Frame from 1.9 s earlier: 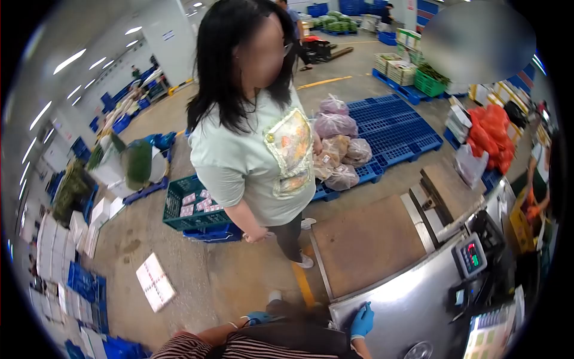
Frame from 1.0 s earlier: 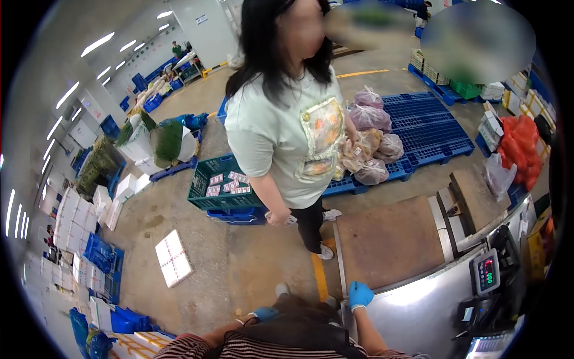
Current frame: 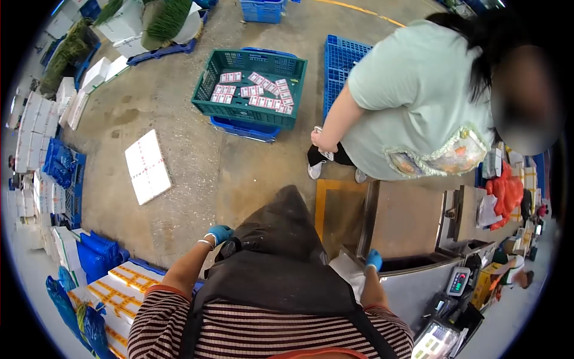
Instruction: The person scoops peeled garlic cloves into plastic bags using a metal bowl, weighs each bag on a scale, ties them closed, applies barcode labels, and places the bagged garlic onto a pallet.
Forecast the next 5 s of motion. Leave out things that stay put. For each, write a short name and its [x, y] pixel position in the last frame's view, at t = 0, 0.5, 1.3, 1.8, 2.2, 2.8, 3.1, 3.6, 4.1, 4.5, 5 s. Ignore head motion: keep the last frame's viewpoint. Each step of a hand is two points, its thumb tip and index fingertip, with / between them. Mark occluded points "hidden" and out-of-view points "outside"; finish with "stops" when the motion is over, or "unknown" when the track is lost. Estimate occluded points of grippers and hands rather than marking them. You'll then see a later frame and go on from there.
left hand: [233, 231]/[231, 232] [242, 182]/[241, 185] [226, 138]/[225, 144] [206, 139]/[205, 137] stops
right hand: [373, 249]/[371, 254] [318, 193]/[317, 196] [299, 101]/[305, 106] [286, 103]/[300, 106] [289, 108]/[300, 108] [243, 88]/[245, 79] [239, 93]/[243, 84] [243, 90]/[247, 82] [255, 88]/[257, 83] [235, 90]/[234, 85] [233, 89]/[230, 84]

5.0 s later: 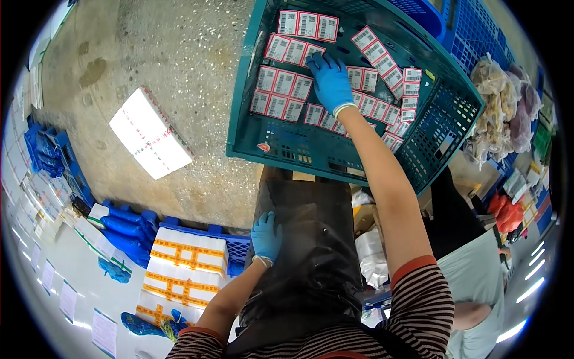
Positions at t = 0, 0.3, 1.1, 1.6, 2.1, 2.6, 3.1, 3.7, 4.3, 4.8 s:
long strip of barcode labels: [284, 83] [284, 83] [379, 154] [397, 260] [436, 323] [379, 334] [378, 322] [400, 287] [399, 297] [399, 294]
left hand: [278, 225]/[273, 213] [278, 225]/[272, 213] [307, 237]/[301, 218] [419, 285]/[417, 270] [401, 298]/[407, 279] [390, 355]/[389, 350] [381, 346]/[382, 344] [408, 302]/[408, 300] [386, 317]/[388, 315] [378, 321]/[379, 319]
right hand: [319, 77]/[311, 59] [310, 89]/[311, 68] [382, 181]/[378, 170] [408, 290]/[403, 282] [419, 351]/[423, 347] [369, 355]/[372, 349] [358, 336]/[360, 331] [386, 309]/[386, 305] [373, 309]/[370, 310] [370, 320]/[370, 316]

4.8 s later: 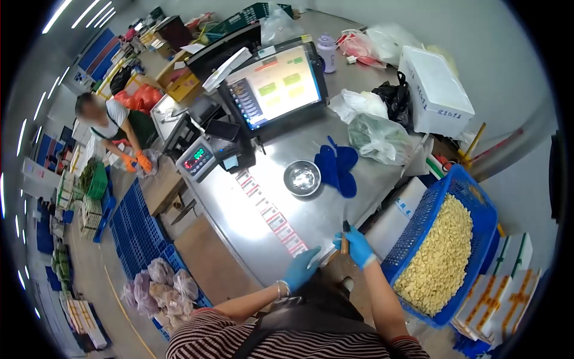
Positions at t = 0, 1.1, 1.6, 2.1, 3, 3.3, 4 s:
small knife with wooden handle: [345, 233] [411, 330] hidden hidden [414, 243] [323, 221] [327, 219]
left hand: [317, 262]/[318, 248] [360, 283]/[365, 276] [393, 268]/[389, 263] [406, 274]/[400, 263] [287, 248]/[281, 231] [287, 248]/[280, 230] [275, 245]/[268, 234]
right hand: [345, 233]/[342, 224] [408, 328]/[408, 325] [444, 334]/[442, 333] [445, 319]/[444, 320] [400, 253]/[404, 244] [323, 234]/[325, 215] [366, 249]/[374, 239]

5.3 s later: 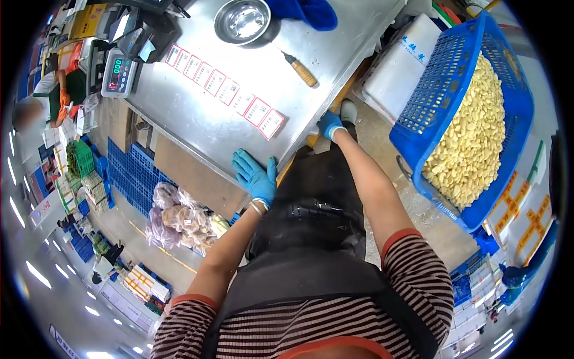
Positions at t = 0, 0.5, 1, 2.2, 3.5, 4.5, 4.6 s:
clear plastic bag: hidden [325, 125] [327, 125] [313, 138] [335, 166] [395, 246] [397, 241]
left hand: [274, 159]/[240, 152] [272, 160]/[242, 152] [273, 160]/[251, 150] [274, 161]/[251, 151] [328, 170]/[340, 162] [401, 251]/[392, 250] [312, 229]/[307, 236]
right hand: [318, 119]/[317, 115] [306, 157]/[314, 153] [331, 92]/[326, 92] [343, 141]/[341, 140] [298, 148]/[300, 150] [401, 247]/[400, 230] [463, 209]/[454, 203]

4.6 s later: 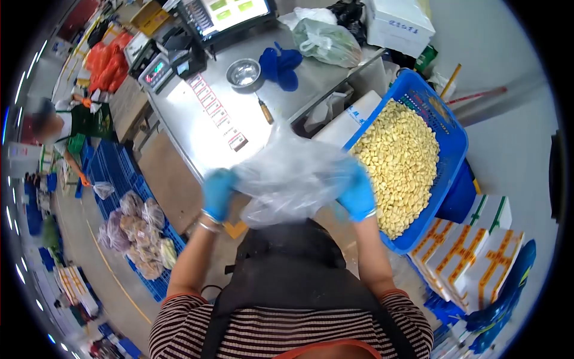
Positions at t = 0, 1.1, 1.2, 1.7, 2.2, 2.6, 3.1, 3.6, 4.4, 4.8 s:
clear plastic bag: [289, 178] [192, 93] [214, 72] [463, 92] [437, 117] [424, 108] [429, 119] [420, 119] [430, 115] [428, 115]
metal bowl: [244, 73] [254, 60] [293, 74] [362, 126] [405, 168] [433, 116] [414, 176] [409, 166] [390, 184] [410, 179]
left hand: [237, 178]/[233, 185] [138, 104]/[145, 97] [167, 82]/[175, 77] [446, 41]/[449, 41] [404, 120]/[405, 101] [403, 142]/[402, 135] [404, 116]/[394, 97] [382, 141]/[384, 136] [391, 116]/[393, 113] [392, 105]/[394, 111]
right hand: [348, 168]/[338, 163] [272, 68]/[274, 64] [307, 82]/[309, 71] [441, 151]/[441, 143] [411, 169]/[406, 164] [437, 129]/[436, 123] [419, 188]/[418, 177] [417, 166]/[410, 162] [395, 192]/[392, 190] [416, 179]/[409, 177]

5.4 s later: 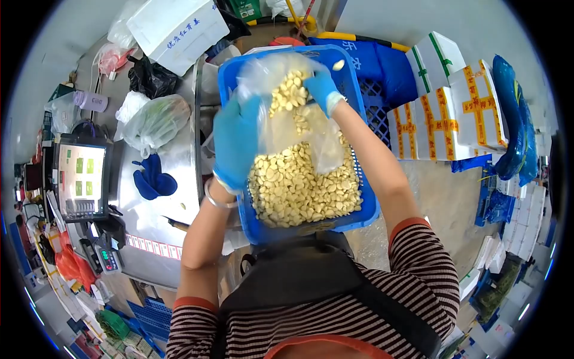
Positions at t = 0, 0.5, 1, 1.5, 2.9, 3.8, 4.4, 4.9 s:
clear plastic bag: [289, 103] [270, 106] [275, 118] [265, 119] [268, 113] [269, 123] [265, 115] [271, 121]
metal bowl: [292, 90] [295, 176] [294, 179] [283, 105] [288, 107] [300, 179] [296, 127] [299, 183]
left hand: [253, 100]/[258, 105] [207, 112]/[218, 110] [222, 134]/[221, 124] [245, 140]/[254, 139] [261, 146]/[271, 148] [226, 157]/[236, 153] [226, 132]/[236, 119] [228, 148]/[240, 148]
right hand: [301, 80]/[298, 72] [317, 167]/[298, 154] [299, 168]/[287, 168] [288, 104]/[284, 94] [289, 106]/[288, 98] [306, 173]/[300, 172] [316, 133]/[309, 108] [307, 182]/[301, 181]

